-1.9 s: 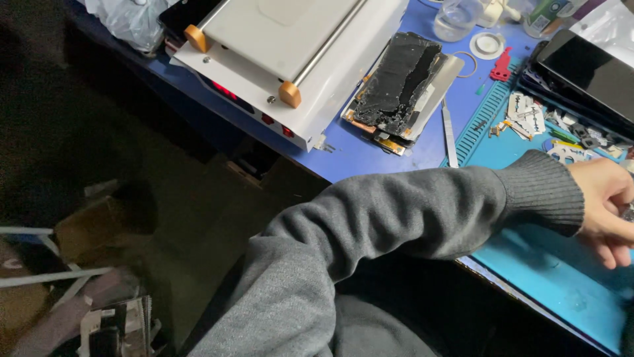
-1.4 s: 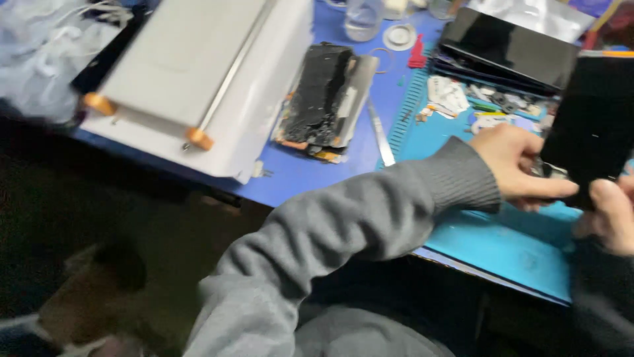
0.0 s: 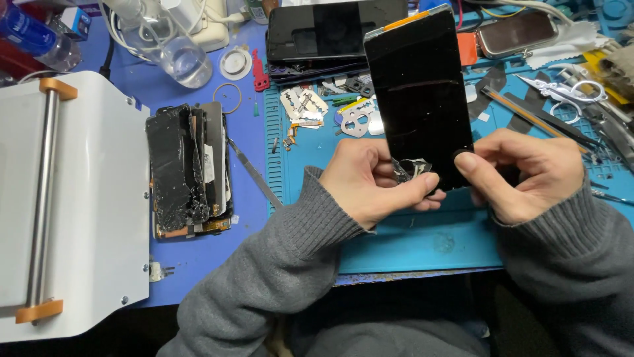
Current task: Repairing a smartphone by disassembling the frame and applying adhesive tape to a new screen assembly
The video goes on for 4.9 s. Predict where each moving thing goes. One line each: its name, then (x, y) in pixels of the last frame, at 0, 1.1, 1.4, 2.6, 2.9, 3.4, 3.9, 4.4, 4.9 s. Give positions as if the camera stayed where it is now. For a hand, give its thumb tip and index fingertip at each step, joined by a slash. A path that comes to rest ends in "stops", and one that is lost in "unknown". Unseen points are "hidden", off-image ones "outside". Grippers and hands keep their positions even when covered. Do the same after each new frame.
black phone display panel: (420, 101) (418, 105) (416, 108) (421, 108) (434, 95) (421, 102) (429, 94) (448, 83) (429, 95)
clump of peeled adhesive film: (411, 170) (408, 169) (409, 175) (419, 181) (421, 173) (418, 177) (410, 161) (417, 158) (413, 166)
left hand: (435, 184)/(437, 176) (437, 173)/(433, 174) (429, 172)/(435, 175) (428, 160)/(421, 167) (425, 160)/(431, 157) (427, 168)/(432, 163) (437, 172)/(435, 168) (448, 187)/(440, 170) (428, 175)/(433, 163)
right hand: (462, 150)/(469, 172) (462, 153)/(471, 173) (463, 149)/(469, 170) (466, 147)/(468, 163) (473, 141)/(477, 162) (469, 142)/(471, 157) (471, 140)/(475, 159) (483, 133)/(484, 154) (472, 138)/(475, 155)

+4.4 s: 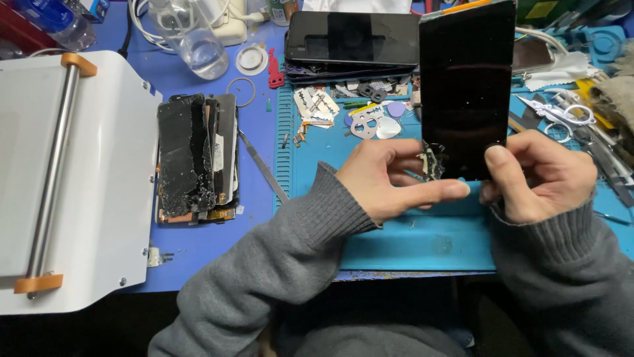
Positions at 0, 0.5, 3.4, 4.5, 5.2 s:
black phone display panel: (466, 93) (446, 103) (401, 145) (414, 135) (424, 125)
clump of peeled adhesive film: (431, 162) (426, 170) (393, 182) (404, 170) (418, 163)
left hand: (461, 191)/(452, 176) (441, 180)/(445, 169) (410, 218)/(380, 197) (415, 187)/(382, 179) (423, 180)/(399, 184)

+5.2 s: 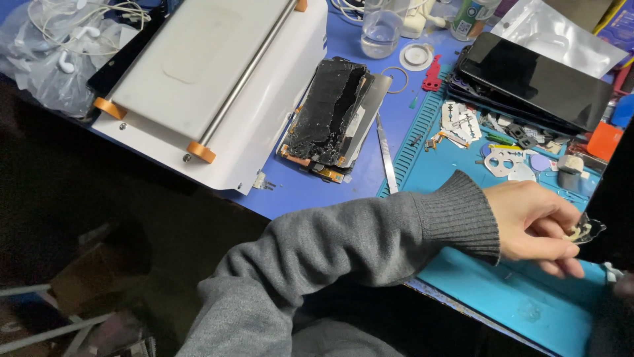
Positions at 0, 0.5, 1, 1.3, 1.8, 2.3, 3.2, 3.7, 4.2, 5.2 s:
black phone display panel: (618, 198) outside outside outside outside outside outside outside (630, 202) outside
clump of peeled adhesive film: (584, 231) (593, 240) outside (597, 236) (600, 239) (600, 237) (609, 239) (598, 242) (592, 241) (605, 251)
left hand: (581, 250)/(545, 240) (603, 261)/(552, 247) (607, 249)/(622, 238) (631, 271)/(572, 261) (596, 256)/(578, 268) (629, 267)/(586, 251) outside/(569, 256) (612, 254)/(576, 263) (625, 262)/(615, 253) (585, 243)/(593, 240)

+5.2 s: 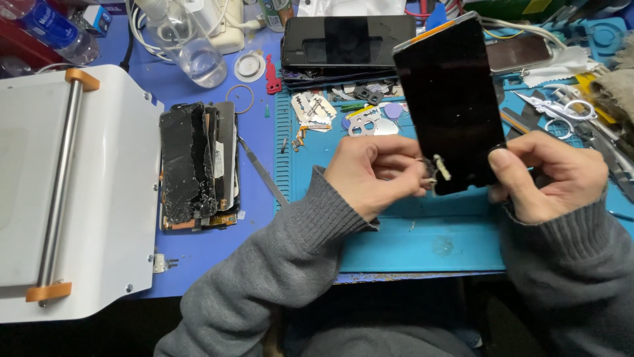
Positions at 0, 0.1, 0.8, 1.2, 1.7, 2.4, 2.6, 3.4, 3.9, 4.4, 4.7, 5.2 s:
black phone display panel: (452, 105) (466, 101) (441, 115) (440, 116) (456, 109) (444, 117) (447, 117) (439, 118) (438, 121) (443, 111) (445, 114) (439, 120)
clump of peeled adhesive film: (437, 171) (444, 165) (428, 183) (438, 163) (437, 170) (429, 191) (421, 174) (418, 174) (418, 170) (418, 165) (420, 172) (424, 182)
left hand: (422, 172)/(426, 166) (426, 172)/(436, 160) (435, 171)/(432, 186) (445, 172)/(443, 166) (437, 173)/(437, 174) (434, 175)/(425, 194) (438, 182)/(438, 183) (449, 182)/(445, 179) (434, 181)/(441, 175) (438, 177)/(415, 187) (435, 180)/(427, 189) (442, 175)/(417, 188)
right hand: (497, 145)/(499, 164) (503, 146)/(505, 164) (488, 152)/(491, 168) (482, 157)/(487, 178) (499, 151)/(498, 170) (490, 153)/(493, 169) (490, 157)/(490, 174) (486, 154)/(485, 173) (486, 154)/(485, 170) (485, 150)/(484, 166) (489, 149)/(488, 165) (482, 158)/(484, 177)

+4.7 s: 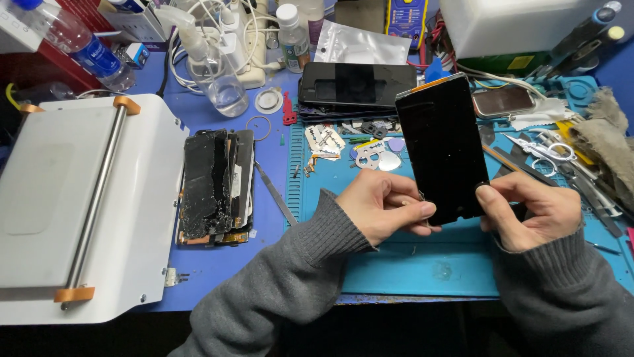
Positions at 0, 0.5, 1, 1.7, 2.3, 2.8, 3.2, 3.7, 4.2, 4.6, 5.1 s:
black phone display panel: (444, 151) (438, 156) (440, 157) (442, 152) (447, 144) (463, 142) (453, 143) (480, 136) (457, 139) (481, 140) (472, 134)
clump of peeled adhesive film: (421, 202) (424, 212) (428, 222) (429, 221) (434, 215) (438, 210) (434, 200) (423, 195) (426, 206) (427, 215) (422, 204)
left hand: (435, 210)/(428, 219) (441, 206)/(418, 217) (430, 211)/(426, 219) (430, 207)/(424, 220) (453, 207)/(432, 206) (433, 204)/(442, 191) (449, 212)/(432, 216) (440, 208)/(441, 193) (443, 210)/(444, 217) (435, 205)/(454, 195) (449, 215)/(437, 214)
right hand: (484, 184)/(485, 199) (478, 192)/(481, 210) (485, 188)/(488, 203) (490, 183)/(493, 199) (490, 186)/(491, 203) (505, 180)/(504, 195) (497, 183)/(497, 202) (516, 176)/(518, 194) (492, 185)/(492, 201) (513, 178)/(517, 197) (505, 179)/(507, 199)

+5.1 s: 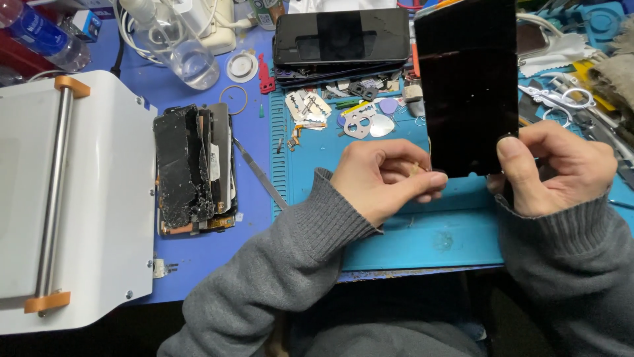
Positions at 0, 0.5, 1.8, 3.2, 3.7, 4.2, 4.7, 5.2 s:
black phone display panel: (469, 84) (551, 59) (457, 97) (425, 129) (411, 100) (415, 102) (416, 102) (410, 98)
clump of peeled adhesive film: (414, 169) hidden (374, 157) hidden hidden hidden hidden hidden
left hand: (444, 178)/(431, 178) (424, 170)/(423, 179) (427, 155)/(424, 150) (443, 165)/(429, 181) (407, 128)/(386, 156) (412, 128)/(387, 157) (418, 140)/(394, 168) (413, 132)/(381, 163)
right hand: (505, 133)/(507, 155) (584, 109)/(590, 114) (505, 136)/(505, 155) (455, 163)/(468, 164) (483, 147)/(471, 172) (455, 183)/(458, 158) (463, 170)/(449, 188) (454, 185)/(479, 188)

